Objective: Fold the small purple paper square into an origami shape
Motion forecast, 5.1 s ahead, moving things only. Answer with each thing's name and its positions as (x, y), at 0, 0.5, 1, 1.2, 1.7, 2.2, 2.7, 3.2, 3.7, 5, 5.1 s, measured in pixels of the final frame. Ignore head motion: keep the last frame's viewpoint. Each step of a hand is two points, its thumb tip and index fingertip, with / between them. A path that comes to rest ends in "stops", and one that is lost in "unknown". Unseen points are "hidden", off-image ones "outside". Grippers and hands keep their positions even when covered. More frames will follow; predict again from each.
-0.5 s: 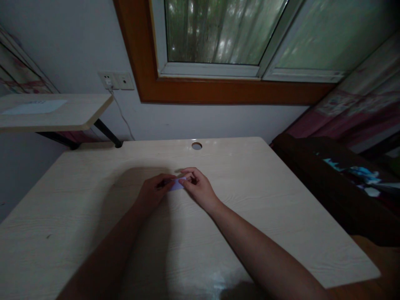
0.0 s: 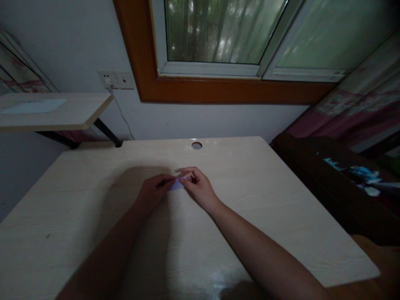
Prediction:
left hand: (173, 182)/(175, 180) (173, 182)/(175, 179) (174, 183)/(175, 180) (174, 184)/(176, 180) (174, 185)/(175, 175) (173, 184)/(171, 169) (172, 181)/(167, 167) (171, 180)/(166, 167) (172, 183)/(171, 170) stops

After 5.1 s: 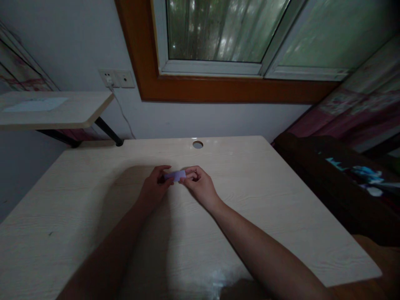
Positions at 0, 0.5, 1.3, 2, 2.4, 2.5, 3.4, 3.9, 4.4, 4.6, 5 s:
left hand: (172, 179)/(169, 168) (171, 177)/(167, 167) (175, 183)/(173, 168) (171, 178)/(165, 164) (173, 179)/(172, 171) (174, 180)/(174, 176) stops

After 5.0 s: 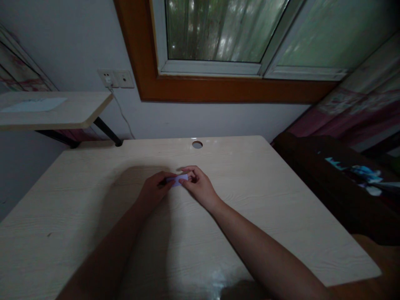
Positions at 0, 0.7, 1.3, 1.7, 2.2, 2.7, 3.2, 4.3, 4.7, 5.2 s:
right hand: (181, 180)/(182, 171) (181, 180)/(182, 171) (184, 176)/(183, 170) (184, 176)/(183, 172) (181, 178)/(180, 179) (179, 181)/(177, 182) (183, 178)/(181, 179) (179, 183)/(178, 181) (182, 180)/(181, 180) (184, 176)/(182, 174)

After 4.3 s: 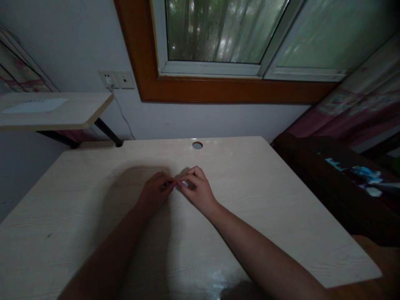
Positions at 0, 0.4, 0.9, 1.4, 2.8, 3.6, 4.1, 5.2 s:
left hand: (174, 184)/(175, 184) (173, 182)/(173, 183) (171, 179)/(171, 181) (171, 179)/(170, 180) (171, 179)/(170, 181) (168, 177)/(167, 180) (171, 180)/(172, 175) (176, 185)/(177, 174)
right hand: (179, 183)/(178, 182) (182, 181)/(181, 180) (184, 176)/(183, 174) (185, 177)/(183, 179) (189, 176)/(187, 177) stops

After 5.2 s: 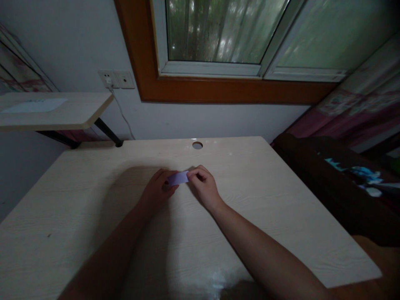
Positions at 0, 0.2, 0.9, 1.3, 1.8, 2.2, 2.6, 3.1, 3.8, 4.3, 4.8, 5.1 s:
left hand: (176, 185)/(178, 174) (177, 185)/(178, 174) (179, 186)/(177, 175) (180, 186)/(177, 175) (179, 186)/(176, 176) (179, 186)/(176, 177) (176, 186)/(176, 180) (172, 180)/(171, 181) (171, 179)/(169, 187) (172, 179)/(168, 166) (167, 177)/(171, 173) (164, 186)/(173, 178)
right hand: (189, 174)/(187, 178) (189, 174)/(187, 178) (188, 175)/(187, 180) (188, 175)/(186, 180) (187, 176)/(186, 181) (186, 177)/(185, 181) (186, 177)/(185, 181) (183, 179)/(183, 185) (186, 174)/(185, 179) (184, 177)/(184, 174) (187, 180)/(177, 178) (186, 179)/(180, 176)

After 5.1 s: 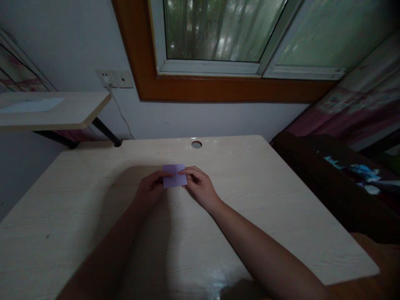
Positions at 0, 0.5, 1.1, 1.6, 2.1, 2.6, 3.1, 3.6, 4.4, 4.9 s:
left hand: (163, 185)/(171, 178) (172, 182)/(171, 181) (173, 184)/(171, 174) (175, 186)/(175, 178) (175, 187)/(176, 178) (175, 185)/(175, 179) stops

